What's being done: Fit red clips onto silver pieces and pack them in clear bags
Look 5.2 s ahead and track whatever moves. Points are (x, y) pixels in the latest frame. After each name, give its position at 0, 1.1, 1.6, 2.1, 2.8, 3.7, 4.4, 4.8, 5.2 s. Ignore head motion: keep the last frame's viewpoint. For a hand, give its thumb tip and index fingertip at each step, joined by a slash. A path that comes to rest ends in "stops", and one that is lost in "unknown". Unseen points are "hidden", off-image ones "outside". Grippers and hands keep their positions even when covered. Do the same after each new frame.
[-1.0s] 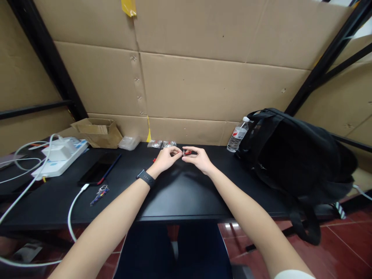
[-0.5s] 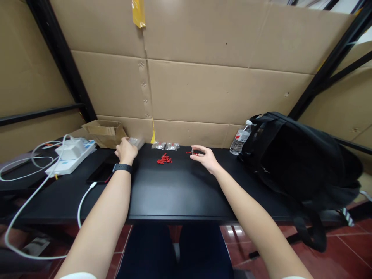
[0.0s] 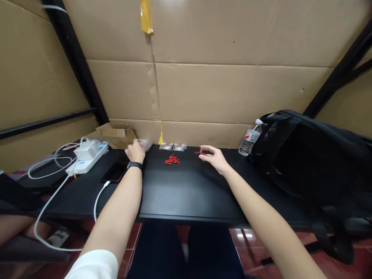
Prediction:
silver disc pair with red clips: (201, 152) (210, 149) (211, 151) (208, 163) (201, 165) (197, 162) (198, 161) (197, 164) (198, 165)
small clear plastic bag: (141, 144) (198, 160) (198, 162) (194, 158) (196, 162) (196, 163) (198, 159) (197, 164) (198, 165)
left hand: (141, 146)/(139, 142) (196, 165)/(201, 166) (197, 172)/(201, 165) (197, 175)/(200, 170) (195, 177)/(202, 174) (184, 163)/(195, 159) (191, 161)/(191, 158) (192, 163)/(194, 162) (195, 167)/(194, 165)
right hand: (200, 157)/(200, 148) (207, 152)/(208, 143) (208, 154)/(208, 145) (207, 170)/(204, 164) (203, 171)/(200, 167) (206, 164)/(201, 160) (205, 163)/(202, 153) (206, 165)/(199, 163) (202, 169)/(196, 163)

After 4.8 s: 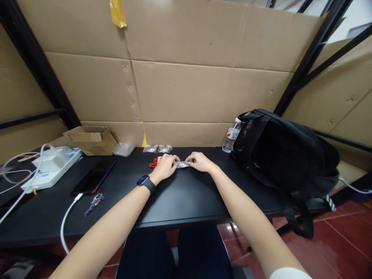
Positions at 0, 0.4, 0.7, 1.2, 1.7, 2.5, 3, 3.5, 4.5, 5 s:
small clear plastic bag: (183, 164) (184, 165) (182, 162) (184, 163) (182, 165) (175, 147) hidden hidden (174, 148) (177, 148)
left hand: (178, 164)/(179, 163) (180, 167)/(180, 165) (178, 163)/(176, 165) (178, 162)/(176, 168) (175, 162)/(174, 164) (167, 156)/(166, 153) (168, 157)/(166, 153) (169, 157)/(167, 152) (155, 154)/(156, 156) (161, 165)/(161, 163)
right hand: (192, 164)/(185, 163) (188, 168)/(182, 163) (187, 161)/(182, 161) (188, 159)/(188, 157) (188, 164)/(187, 162) (178, 152)/(173, 149) (179, 153)/(168, 151) (179, 155)/(168, 152) (182, 148)/(178, 146) (200, 166)/(197, 157)

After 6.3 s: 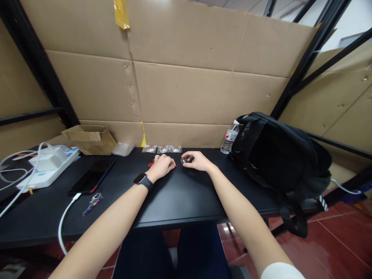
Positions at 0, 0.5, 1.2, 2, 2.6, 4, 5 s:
round silver piece: (187, 159) (179, 157) (177, 156) (179, 156) (181, 164) (184, 170) (184, 170)
small red clip: (174, 166) (176, 158) (176, 157) (178, 156) (182, 163) (184, 167) (184, 167)
round silver piece: hidden hidden hidden hidden hidden (198, 158) (176, 154)
left hand: (173, 166)/(174, 168) (177, 160)/(177, 159) (175, 157)/(177, 156) (177, 157)/(177, 158) (160, 158)/(165, 154) (175, 159)/(175, 161) (174, 155)/(176, 155)
right hand: (185, 165)/(182, 159) (180, 164)/(179, 154) (177, 162)/(178, 153) (180, 158)/(179, 159) (184, 163)/(184, 164) (198, 163)/(195, 157) (176, 161)/(178, 152)

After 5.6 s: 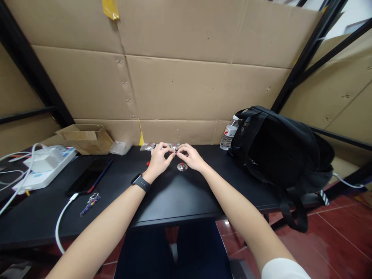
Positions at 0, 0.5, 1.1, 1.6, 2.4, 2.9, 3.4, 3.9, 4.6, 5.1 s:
round silver piece: (182, 167) (182, 167) (182, 166) (179, 151) (177, 156) (181, 154) (185, 149) (191, 142) (193, 149) (188, 160)
small red clip: (182, 164) (182, 164) (183, 163) (181, 150) (180, 156) (183, 153) (187, 149) (193, 143) (196, 149) (190, 159)
round silver piece: (176, 150) (176, 160) (171, 166) (174, 155) (176, 156) (180, 154) (184, 149) (190, 142) (192, 149) (187, 161)
small red clip: (174, 151) (175, 161) (170, 162) (172, 155) (174, 155) (176, 152) (181, 148) (187, 143) hidden hidden
small clear plastic bag: hidden hidden hidden hidden hidden hidden (122, 146) (117, 138) (182, 157) (178, 158)
left hand: (174, 153)/(174, 153) (176, 162)/(176, 162) (170, 162)/(170, 166) (173, 156)/(173, 157) (176, 156)/(175, 156) (143, 143)/(142, 139) (129, 144)/(128, 142) (138, 139)/(135, 128) (181, 170)/(185, 167) (177, 173)/(184, 169)
right hand: (177, 154)/(177, 155) (176, 160)/(177, 161) (184, 167)/(183, 167) (181, 149)/(182, 152) (177, 153)/(175, 149) (179, 155)/(178, 146) (183, 150)/(183, 142) (189, 144)/(190, 137) (189, 156)/(189, 145) (187, 171)/(189, 164)

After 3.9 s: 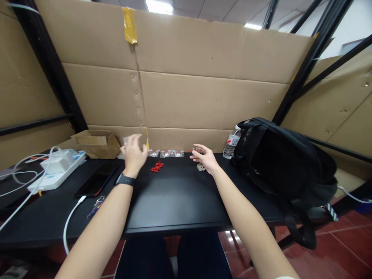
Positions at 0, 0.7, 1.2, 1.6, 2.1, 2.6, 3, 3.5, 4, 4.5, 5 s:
round silver piece: (195, 150) (197, 157) (192, 168) (190, 170) (188, 168) (185, 166) (184, 165) (184, 169) (181, 167) (183, 170) (183, 166)
small red clip: (197, 151) (200, 157) (194, 167) (191, 170) hidden hidden hidden hidden hidden hidden hidden
round silver piece: (194, 150) (195, 157) (191, 168) (189, 171) (186, 168) (184, 166) (183, 165) (183, 169) (180, 167) (183, 170) (183, 166)
small clear plastic bag: (127, 144) (185, 164) (182, 165) (183, 166) (185, 168) (188, 168) (184, 164) (184, 169) (182, 167) (184, 170) (184, 166)
left hand: (145, 145)/(143, 136) (184, 177)/(188, 174) (181, 180)/(187, 176) (181, 182)/(187, 178) (180, 181)/(186, 180) (179, 170)/(181, 169) (179, 165)/(179, 163) (177, 170)/(179, 167) (179, 172)/(178, 171) (179, 170)/(175, 174) (176, 164)/(174, 168)
right hand: (193, 152)/(194, 145) (193, 164)/(192, 153) (190, 179)/(192, 172) (191, 176)/(187, 172) (186, 166)/(187, 162) (191, 169)/(189, 167) (189, 166)/(189, 165) (192, 169)/(186, 167) (186, 168)/(183, 167) (186, 170)/(184, 165) (189, 167)/(184, 166)

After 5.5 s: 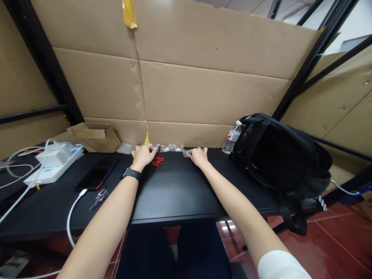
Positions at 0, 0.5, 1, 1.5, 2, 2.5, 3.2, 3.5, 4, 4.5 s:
round silver piece: hidden hidden (200, 162) (201, 162) (192, 155) (183, 156) (181, 156) (180, 157) (182, 156) (184, 161)
left hand: (156, 150)/(155, 152) (159, 155)/(161, 158) (150, 155)/(151, 157) (155, 151)/(157, 151) (180, 160)/(179, 161) (180, 157)/(180, 157) (179, 156)/(180, 156) (179, 157)/(180, 157) (179, 157)/(180, 157) (180, 164)/(183, 159)
right hand: (190, 155)/(189, 156) (191, 149)/(189, 150) (197, 159)/(197, 153) (201, 165)/(198, 158) (190, 161)/(188, 152) (180, 164)/(182, 152) (180, 161)/(183, 154) (180, 162)/(183, 157) (183, 158)/(183, 160) (184, 163)/(184, 164)

